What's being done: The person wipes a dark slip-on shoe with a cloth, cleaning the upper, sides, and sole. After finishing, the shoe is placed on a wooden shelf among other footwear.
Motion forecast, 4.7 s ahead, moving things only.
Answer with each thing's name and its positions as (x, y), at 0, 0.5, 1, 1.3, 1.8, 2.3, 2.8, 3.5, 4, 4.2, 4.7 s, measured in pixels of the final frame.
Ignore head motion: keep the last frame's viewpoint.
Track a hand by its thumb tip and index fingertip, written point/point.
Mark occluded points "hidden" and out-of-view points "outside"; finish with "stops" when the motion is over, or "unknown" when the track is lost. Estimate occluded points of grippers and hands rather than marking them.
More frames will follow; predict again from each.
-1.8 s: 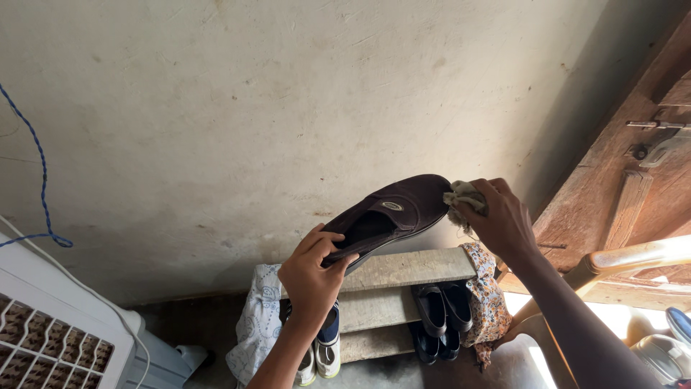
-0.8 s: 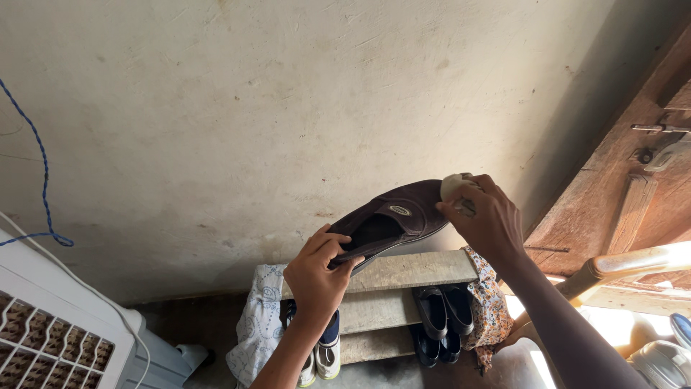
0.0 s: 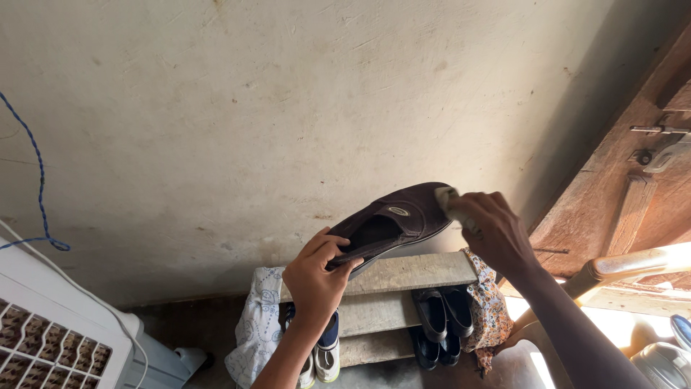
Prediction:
dark brown slip-on shoe: (391, 221) (389, 221) (391, 222) (391, 222) (389, 218) (389, 217) (389, 224) (384, 225) (388, 238) (393, 243) (392, 246)
beige wiping cloth: (452, 203) (462, 204) (472, 194) (473, 194) (459, 198) (450, 203) (450, 205) (439, 198) (427, 212) (452, 205) (442, 199)
left hand: (357, 259)/(344, 262) (355, 257)/(340, 264) (355, 258)/(341, 264) (357, 257)/(342, 263) (357, 255)/(341, 261) (358, 255)/(342, 259) (358, 258)/(341, 262) (347, 259)/(346, 267) (366, 267)/(364, 277) (370, 272)/(366, 279) (375, 273)/(368, 282)
right hand: (459, 222)/(447, 204) (460, 223)/(450, 196) (473, 220)/(466, 190) (474, 218)/(467, 192) (463, 225)/(452, 209) (454, 233)/(439, 217) (460, 227)/(441, 212) (453, 217)/(434, 209) (437, 231)/(422, 212) (454, 212)/(445, 209) (452, 214)/(436, 205)

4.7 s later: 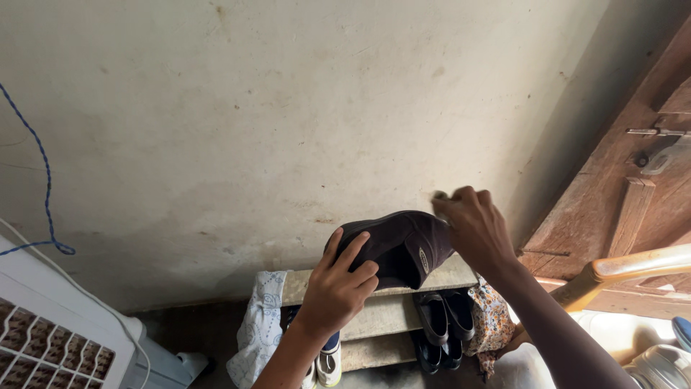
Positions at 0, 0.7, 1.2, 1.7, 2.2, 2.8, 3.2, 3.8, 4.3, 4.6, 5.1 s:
dark brown slip-on shoe: (392, 247) (388, 250) (390, 250) (387, 241) (388, 240) (393, 241) (388, 238) (387, 235) (381, 229) stops
beige wiping cloth: (441, 201) (415, 209) (440, 213) (448, 207) (444, 197) (433, 209) (451, 202) (436, 201) (450, 199) (464, 192) (460, 199)
left hand: (374, 274)/(368, 283) (370, 273)/(367, 282) (367, 276)/(366, 282) (360, 267)/(360, 278) (361, 265)/(359, 276) (363, 269)/(362, 278) (358, 265)/(356, 276) (355, 259)/(354, 274) (341, 260)/(343, 269) (332, 258)/(331, 267) (341, 259)/(333, 267)
right hand: (450, 216)/(435, 207) (423, 231)/(404, 214) (447, 233)/(433, 217) (455, 222)/(442, 208) (450, 215)/(436, 205) (442, 221)/(426, 206) (456, 209)/(443, 196) (444, 215)/(429, 202) (458, 215)/(444, 201) (472, 209)/(458, 192) (468, 220)/(452, 201)

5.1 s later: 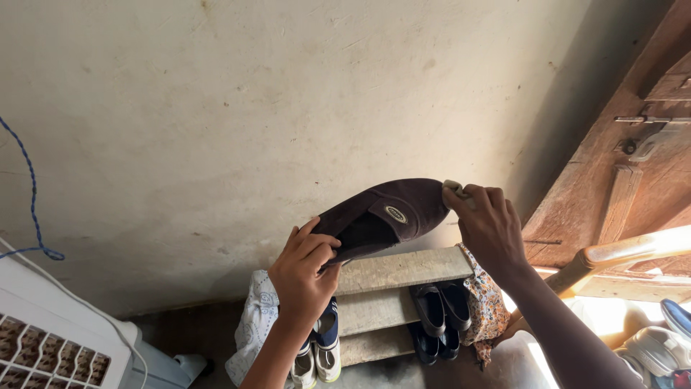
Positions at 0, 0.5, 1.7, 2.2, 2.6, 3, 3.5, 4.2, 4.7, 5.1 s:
dark brown slip-on shoe: (379, 219) (379, 218) (378, 220) (377, 217) (378, 220) (378, 217) (377, 219) (380, 218) (392, 227) (419, 224)
beige wiping cloth: (455, 192) (444, 196) (434, 195) (464, 192) (459, 199) (458, 198) (461, 189) (470, 198) (472, 213) (485, 219)
left hand: (336, 255)/(329, 262) (341, 249)/(332, 256) (335, 256)/(330, 261) (337, 248)/(328, 257) (339, 251)/(329, 257) (339, 248)/(328, 256) (339, 252)/(329, 259) (344, 254)/(329, 255) (357, 255)/(343, 249) (381, 250)/(368, 252)
right hand: (463, 213)/(446, 194) (452, 209)/(436, 198) (446, 213)/(427, 196) (473, 206)/(457, 192) (464, 213)/(451, 196) (464, 211)/(451, 195) (466, 210)/(448, 189) (471, 213)/(463, 195) (462, 228)/(464, 200) (474, 237)/(484, 204)

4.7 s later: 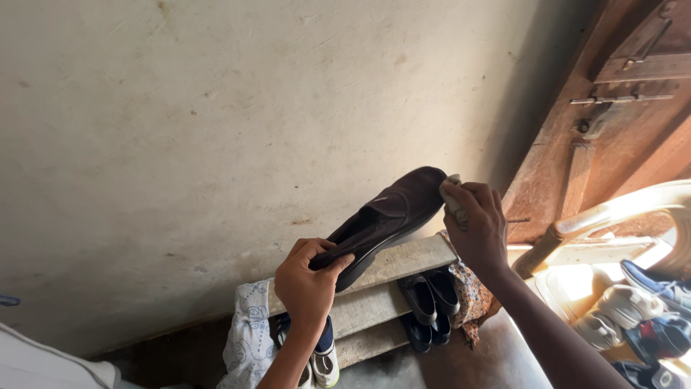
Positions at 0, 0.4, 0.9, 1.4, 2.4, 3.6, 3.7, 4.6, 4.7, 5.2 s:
dark brown slip-on shoe: (381, 223) (407, 216) (474, 223) (618, 245) (666, 282) (622, 304) (622, 304) (611, 284) (604, 278) (516, 251)
beige wiping cloth: (455, 199) (467, 203) (522, 220) (656, 261) (676, 335) (610, 354) (611, 353) (628, 365) stops
left hand: (350, 256)/(335, 252) (373, 247)/(360, 251) (439, 249)/(426, 247) (580, 263)/(564, 260) (628, 292)/(613, 289) (597, 313)/(587, 311) (597, 312)/(587, 310) (596, 300)/(593, 292) (581, 299)/(584, 290) (511, 288)/(500, 277)
right hand: (446, 214)/(446, 187) (459, 221)/(465, 189) (505, 246)/(514, 213) (629, 284)/(642, 255) (663, 336)/(681, 325) (615, 352)/(630, 364) (613, 349)/(627, 360) (630, 273)/(616, 291) (609, 273)/(619, 294) (520, 267)/(539, 250)

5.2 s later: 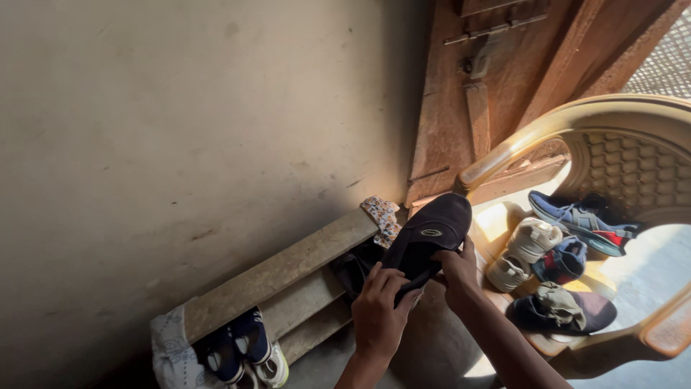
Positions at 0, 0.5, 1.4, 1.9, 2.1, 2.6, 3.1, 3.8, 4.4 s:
dark brown slip-on shoe: (425, 243) (345, 271) (307, 282) (300, 281) (300, 280) (297, 298) (329, 332) (334, 337) (338, 339)
left hand: (418, 291)/(406, 281) (327, 302)/(299, 282) (279, 306)/(278, 303) (282, 314)/(272, 305) (281, 310)/(270, 302) (297, 348)/(267, 336) (326, 382)/(303, 356) (334, 366)/(324, 357) (342, 369)/(332, 363)
right hand: (437, 256)/(455, 232) (358, 275)/(381, 244) (322, 303)/(332, 288) (321, 299)/(325, 281) (312, 295)/(322, 283) (326, 333)/(326, 302) (353, 365)/(358, 328) (350, 348)/(352, 335) (352, 346)/(353, 332)

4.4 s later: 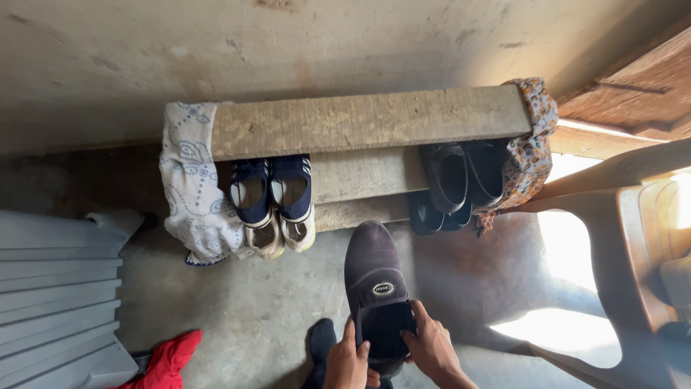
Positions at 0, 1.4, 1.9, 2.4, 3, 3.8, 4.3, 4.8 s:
dark brown slip-on shoe: (379, 295) (349, 209) (348, 201) (347, 195) (345, 193) (347, 192) stops
left hand: (366, 343)/(351, 316) (345, 247)/(335, 231) (342, 230)/(332, 215) (348, 223)/(330, 216) (342, 227)/(338, 225) (349, 226)/(331, 208) (351, 242)/(348, 219) (365, 268)/(351, 237)
right hand: (404, 333)/(412, 303) (363, 250)/(381, 216) (370, 239)/(367, 233) (369, 234)/(369, 224) (367, 232)/(365, 205) (372, 253)/(369, 215) (374, 265)/(368, 224) (418, 269)/(417, 224)

